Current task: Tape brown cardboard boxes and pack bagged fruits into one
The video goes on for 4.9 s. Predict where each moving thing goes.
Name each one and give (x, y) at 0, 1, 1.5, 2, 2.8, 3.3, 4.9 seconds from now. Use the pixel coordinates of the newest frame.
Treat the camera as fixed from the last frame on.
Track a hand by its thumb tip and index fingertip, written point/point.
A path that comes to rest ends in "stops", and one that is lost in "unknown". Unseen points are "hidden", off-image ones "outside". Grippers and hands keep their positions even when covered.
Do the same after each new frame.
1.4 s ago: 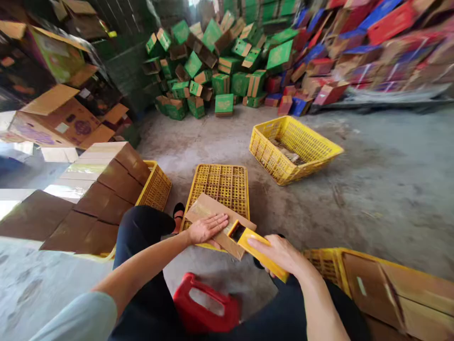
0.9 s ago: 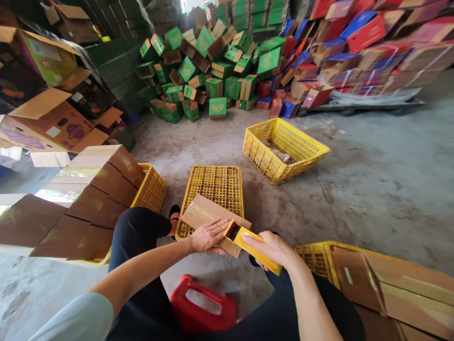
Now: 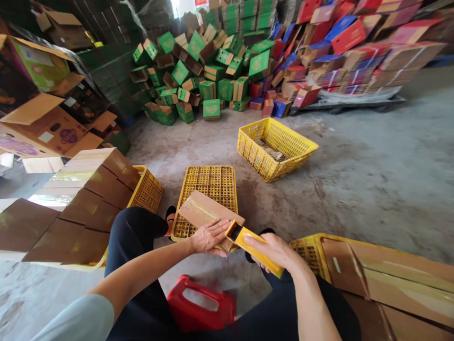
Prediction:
small brown cardboard box: (210, 220) (209, 207) (211, 209) (210, 207) (212, 207) stops
yellow tape dispenser: (254, 246) (247, 238) (253, 243) (260, 254) (259, 255) (258, 256) (269, 264)
left hand: (225, 258)/(233, 228) (217, 239)/(227, 215) (229, 243)/(232, 215) (228, 234)/(232, 214) unknown
right hand: (246, 240)/(256, 252) (241, 227)/(248, 245) (248, 233)/(253, 248) (255, 248)/(262, 263) unknown

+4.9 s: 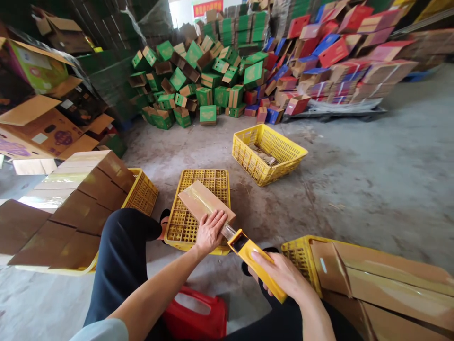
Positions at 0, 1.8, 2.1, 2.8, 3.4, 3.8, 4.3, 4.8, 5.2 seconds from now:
small brown cardboard box: (206, 207) (205, 217) (204, 226) (157, 215) (164, 218) (162, 217) (163, 218) (167, 212) (169, 212)
yellow tape dispenser: (256, 262) (239, 253) (223, 239) (188, 208) (186, 228) (198, 245) (201, 244) (211, 246) (212, 245)
left hand: (223, 230)/(227, 215) (179, 191)/(182, 198) (173, 200)/(182, 209) (156, 198)/(171, 181) (162, 216)/(176, 196) (156, 229)/(172, 200) (157, 230)/(179, 206) (160, 223)/(179, 199) (163, 223)/(180, 202)
right hand: (252, 250)/(256, 268) (235, 242)/(244, 261) unknown

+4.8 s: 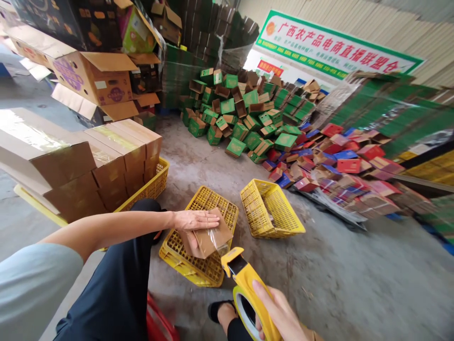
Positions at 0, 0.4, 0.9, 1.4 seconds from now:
yellow tape dispenser: (250, 296) (243, 292) (232, 281) (230, 269)
left hand: (202, 244)/(219, 228) (201, 244)/(217, 230) (199, 246)/(216, 232) (204, 250)/(224, 237)
right hand: (251, 276)/(249, 294) (244, 279)/(241, 292) (237, 275)/(229, 281) (236, 262)/(227, 271)

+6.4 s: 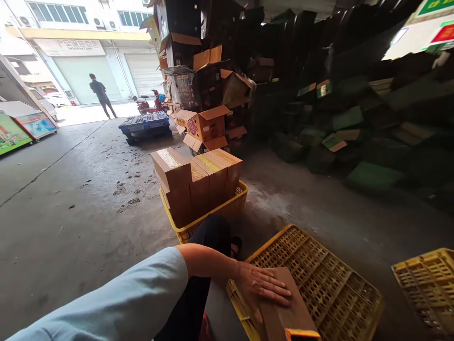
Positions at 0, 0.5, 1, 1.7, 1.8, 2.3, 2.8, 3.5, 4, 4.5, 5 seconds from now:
small brown cardboard box: (282, 305) (276, 299) outside (290, 339) (291, 338) (290, 338) (289, 334) (292, 339) (293, 340) outside (291, 340)
left hand: (261, 313)/(285, 301) (258, 329)/(291, 323) outside/(294, 325) (266, 327)/(289, 317) (266, 329)/(289, 319) outside outside outside outside outside (277, 289)/(266, 272)

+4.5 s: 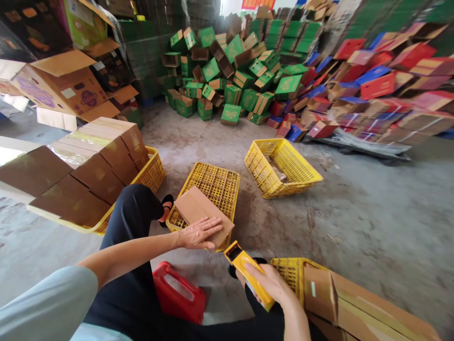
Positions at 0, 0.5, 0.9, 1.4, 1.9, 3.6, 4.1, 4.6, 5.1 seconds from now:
yellow tape dispenser: (249, 274) (238, 256) (259, 255) (247, 253) (246, 255) (237, 246) (238, 247) (238, 248) (250, 259)
left hand: (213, 246)/(221, 225) (194, 198)/(187, 194) (205, 206)/(206, 197) (226, 221)/(229, 225) (223, 228)/(224, 230) (200, 205)/(202, 204) (204, 211)/(211, 205) (207, 227)/(210, 203) (211, 246)/(220, 219)
right hand: (244, 258)/(247, 275) (232, 242)/(237, 254) (256, 241)/(258, 260) (254, 248)/(249, 255) (254, 250)/(248, 254) (236, 237)/(239, 249) (235, 238)/(239, 250) (236, 239)/(240, 252) (246, 247)/(248, 261)

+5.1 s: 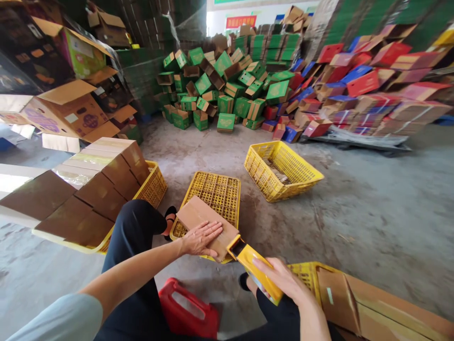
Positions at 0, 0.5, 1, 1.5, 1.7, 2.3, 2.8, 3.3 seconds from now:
small brown cardboard box: (207, 226) (207, 228) (207, 227) (208, 230) (207, 229) (210, 236) (162, 220) (174, 219)
yellow tape dispenser: (255, 268) (255, 270) (266, 282) (256, 272) (254, 267) (253, 253) (199, 218) (199, 220)
left hand: (215, 258)/(222, 229) (222, 269)/(232, 240) (222, 269)/(232, 240) (195, 206)/(191, 202) (192, 204)/(189, 213) (186, 211)/(193, 224) (167, 205)/(179, 190) (179, 224)/(188, 200)
right hand: (251, 255)/(254, 270) (252, 259)/(257, 276) (265, 274)/(266, 286) (249, 258)/(257, 275) (248, 253)/(257, 270) (242, 239)/(262, 256) (191, 206)/(202, 220) (194, 208)/(205, 224)

